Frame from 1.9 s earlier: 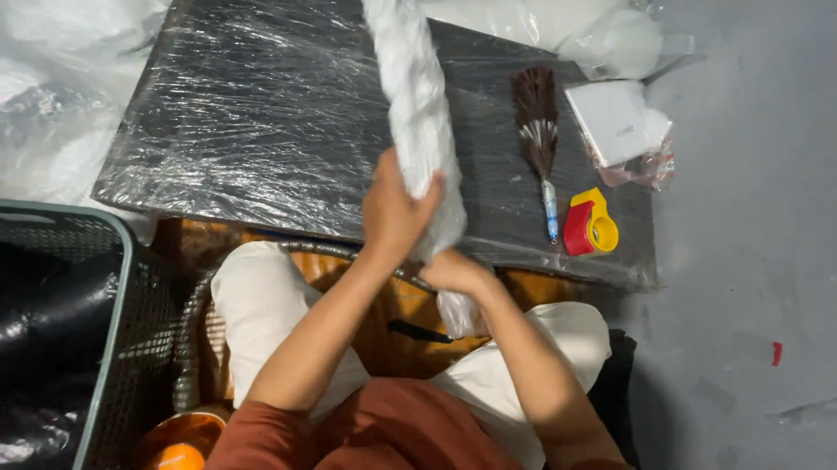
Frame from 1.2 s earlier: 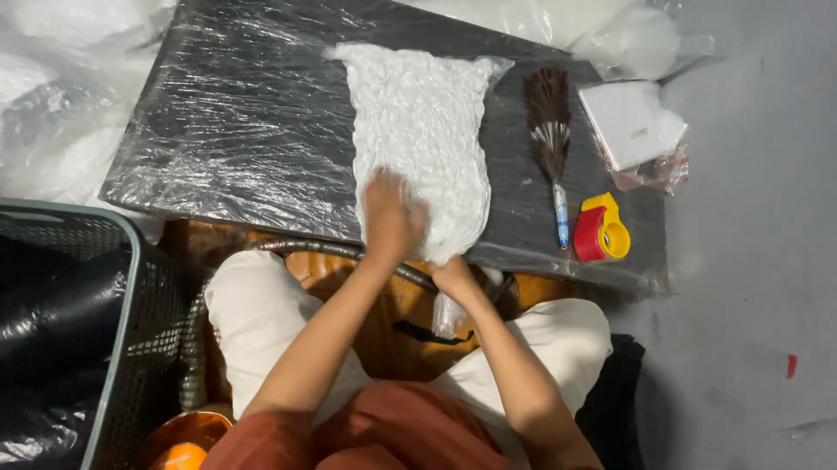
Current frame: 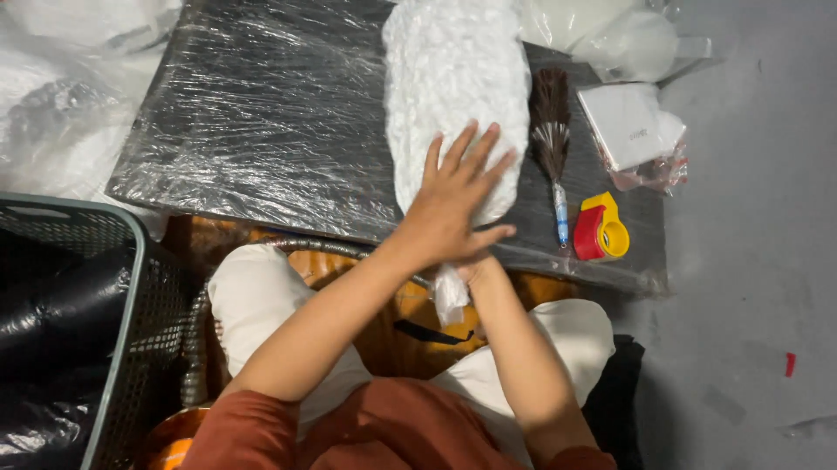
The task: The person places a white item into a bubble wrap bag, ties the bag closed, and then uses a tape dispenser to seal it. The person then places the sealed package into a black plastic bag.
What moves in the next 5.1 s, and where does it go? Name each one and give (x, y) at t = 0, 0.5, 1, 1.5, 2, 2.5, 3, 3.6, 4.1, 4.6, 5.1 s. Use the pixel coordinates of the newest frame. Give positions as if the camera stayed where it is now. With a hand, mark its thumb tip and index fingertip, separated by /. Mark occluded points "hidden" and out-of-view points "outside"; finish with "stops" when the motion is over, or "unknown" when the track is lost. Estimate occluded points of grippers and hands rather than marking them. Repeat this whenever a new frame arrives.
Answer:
white item in clear plastic bag: (455, 104) (446, 142) (444, 156) (443, 154) (444, 156) (442, 158) (445, 158) (446, 156) (446, 145) (441, 149) (440, 152)
left hand: (503, 223)/(502, 142) (483, 236)/(492, 197) (426, 300)/(418, 284) (430, 293)/(414, 292) (418, 274)/(423, 283) (418, 278)/(415, 289) (429, 263)/(422, 263) (425, 269)/(418, 262) (412, 246)/(414, 244) (411, 256)/(415, 263) (410, 257)/(413, 267)
right hand: (415, 248)/(422, 251) (412, 252)/(421, 255) (403, 245)/(420, 251) (405, 248)/(409, 268) (415, 258)/(412, 255) (408, 260)/(416, 263) (424, 271)/(418, 266) (424, 293)/(416, 282) (426, 242)/(440, 247) (416, 251)/(432, 254) (409, 251)/(414, 254)

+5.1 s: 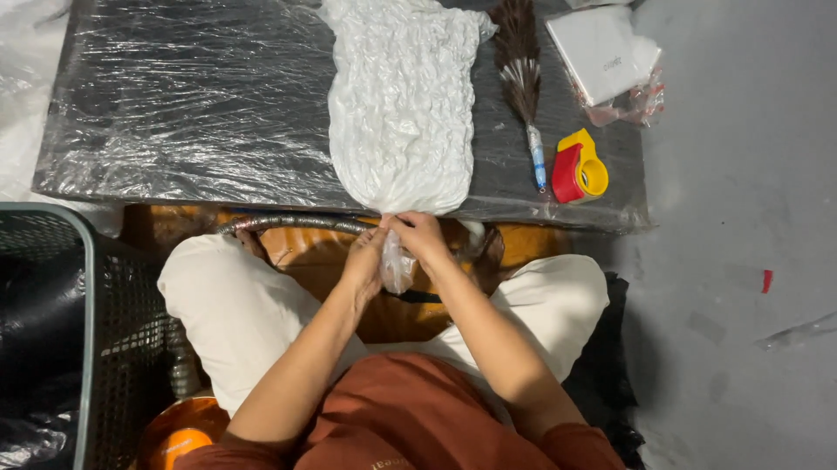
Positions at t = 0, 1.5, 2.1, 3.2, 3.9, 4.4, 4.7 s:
white item in clear plastic bag: (403, 104) (410, 107) (406, 108) (399, 127) (402, 131) stops
red and yellow tape dispenser: (578, 168) (583, 163) (585, 156) (399, 235) (399, 236) (406, 236) (412, 234)
left hand: (386, 222)/(390, 231) (382, 223)/(391, 236) (389, 229)/(387, 237) (383, 239)/(395, 227) (377, 215)/(391, 218) (382, 225)/(395, 237) (382, 225)/(393, 236)
right hand: (383, 216)/(389, 218) (560, 164)/(583, 173) (581, 161)/(583, 170) (421, 235)/(421, 239) (424, 237)/(425, 244) (433, 242)/(434, 246) (438, 240)/(441, 246)

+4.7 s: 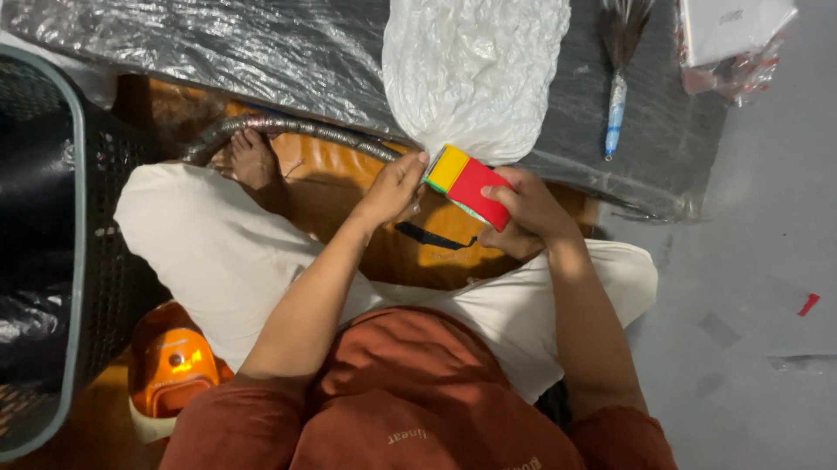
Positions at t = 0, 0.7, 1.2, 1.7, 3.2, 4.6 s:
red and yellow tape dispenser: (469, 185) (469, 188) (469, 185) (507, 212) (495, 224) (666, 136)
right hand: (485, 194)/(486, 200) (484, 196)/(484, 200) (475, 192)/(481, 200) (509, 217)/(518, 223) (496, 229)/(511, 238) (654, 149)/(682, 153)

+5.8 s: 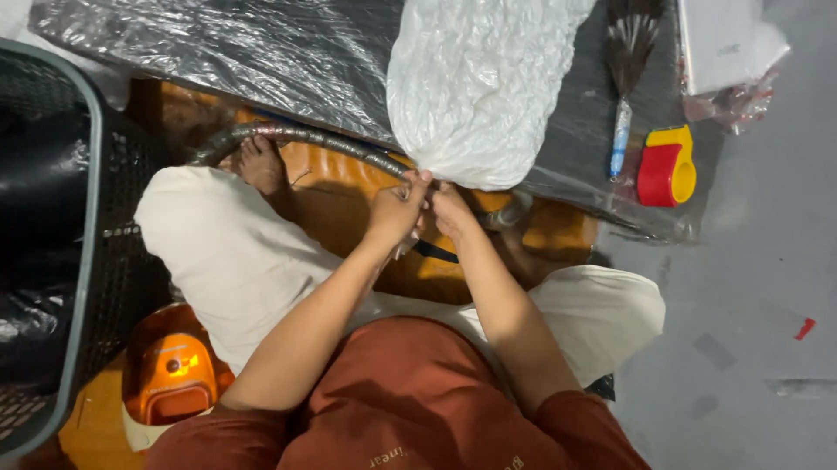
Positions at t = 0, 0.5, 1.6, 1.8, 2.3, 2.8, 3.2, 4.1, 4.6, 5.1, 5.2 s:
white item in clear plastic bag: (480, 76) (476, 83) (478, 80) (472, 82) (479, 92) (483, 96) (482, 90) (492, 67) stops
left hand: (426, 176)/(426, 210) (416, 175)/(437, 198) (429, 196)/(436, 204) (423, 197)/(429, 206) (437, 208)/(441, 208) (448, 205)/(446, 215) (447, 204)/(446, 217) (456, 208)/(459, 219) (458, 210)/(461, 220) (459, 208)/(456, 219) (459, 209)/(452, 219)
right hand: (410, 182)/(408, 177) (414, 218)/(408, 211) (384, 174)/(389, 175) (404, 195)/(406, 197) (471, 223)/(461, 219) (481, 226)/(492, 206) (468, 217)/(463, 214) (475, 220)/(475, 212) (475, 221)/(477, 210) (465, 219)/(466, 214) (471, 217)/(470, 217)

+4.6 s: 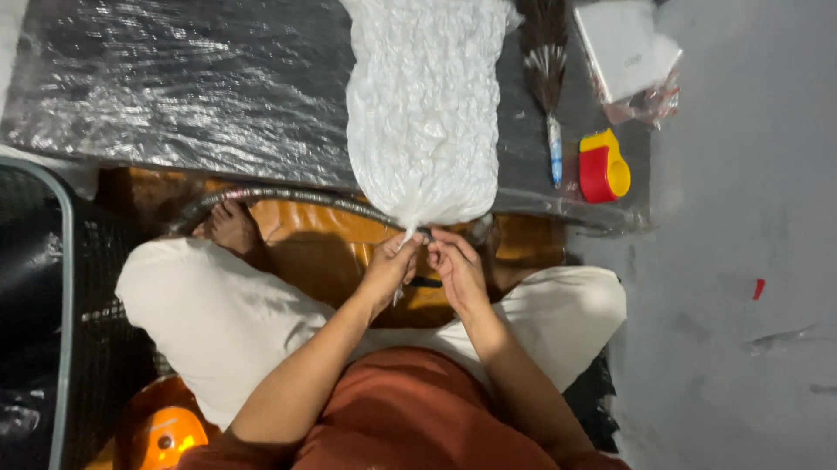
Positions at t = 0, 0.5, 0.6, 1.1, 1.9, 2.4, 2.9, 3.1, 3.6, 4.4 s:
white item in clear plastic bag: (424, 104) (425, 103) (423, 99) (424, 107) (420, 103) (422, 104) (435, 95) (436, 94) (440, 89) (432, 77)
left hand: (418, 234)/(423, 244) (418, 233)/(419, 243) (420, 234)/(416, 244) (409, 227)/(422, 251) (400, 230)/(414, 241) (406, 233)/(400, 240) (411, 214)/(402, 217) (427, 194)/(420, 178) (438, 183)/(431, 151) (418, 169)/(412, 122)
right hand: (438, 242)/(437, 231) (427, 241)/(427, 237) (432, 239)/(431, 239) (411, 240)/(408, 240) (381, 238)/(377, 240) (409, 254)/(412, 254) (439, 214)/(439, 188) (447, 203)/(454, 190) (446, 189)/(461, 175) (412, 181)/(414, 136)

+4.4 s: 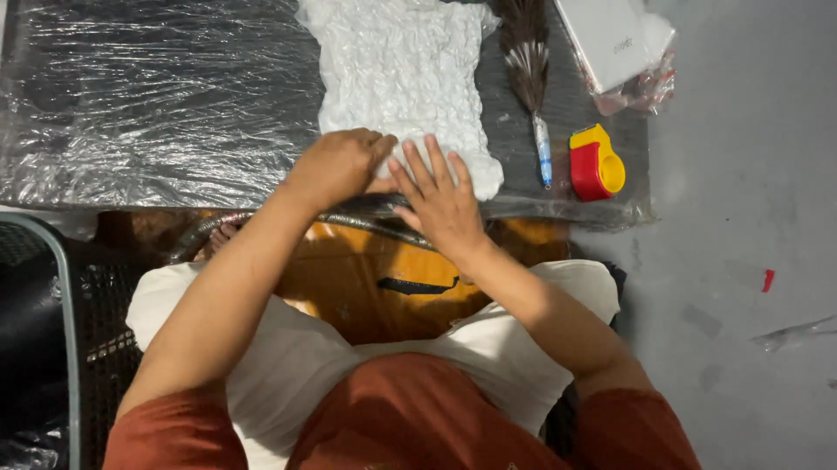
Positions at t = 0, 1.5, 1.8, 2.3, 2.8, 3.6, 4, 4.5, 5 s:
white item in clear plastic bag: (403, 98) (400, 75) (400, 73) (402, 58) (399, 58) (405, 130) (414, 115) (407, 105) (410, 91)
left hand: (398, 192)/(388, 144) (386, 179)/(394, 125) (393, 170)/(391, 117) (406, 142)/(402, 56) (392, 150)/(403, 69) (396, 217)/(405, 149) (417, 185)/(405, 111) (434, 88)/(417, 94) (442, 30)/(420, 27)
right hand: (394, 203)/(388, 162) (404, 187)/(411, 108) (402, 170)/(417, 95) (413, 123)/(416, 78) (407, 123)/(418, 45) (433, 218)/(425, 145) (446, 181)/(429, 122) (442, 119)/(433, 64) (438, 28)/(436, 31)

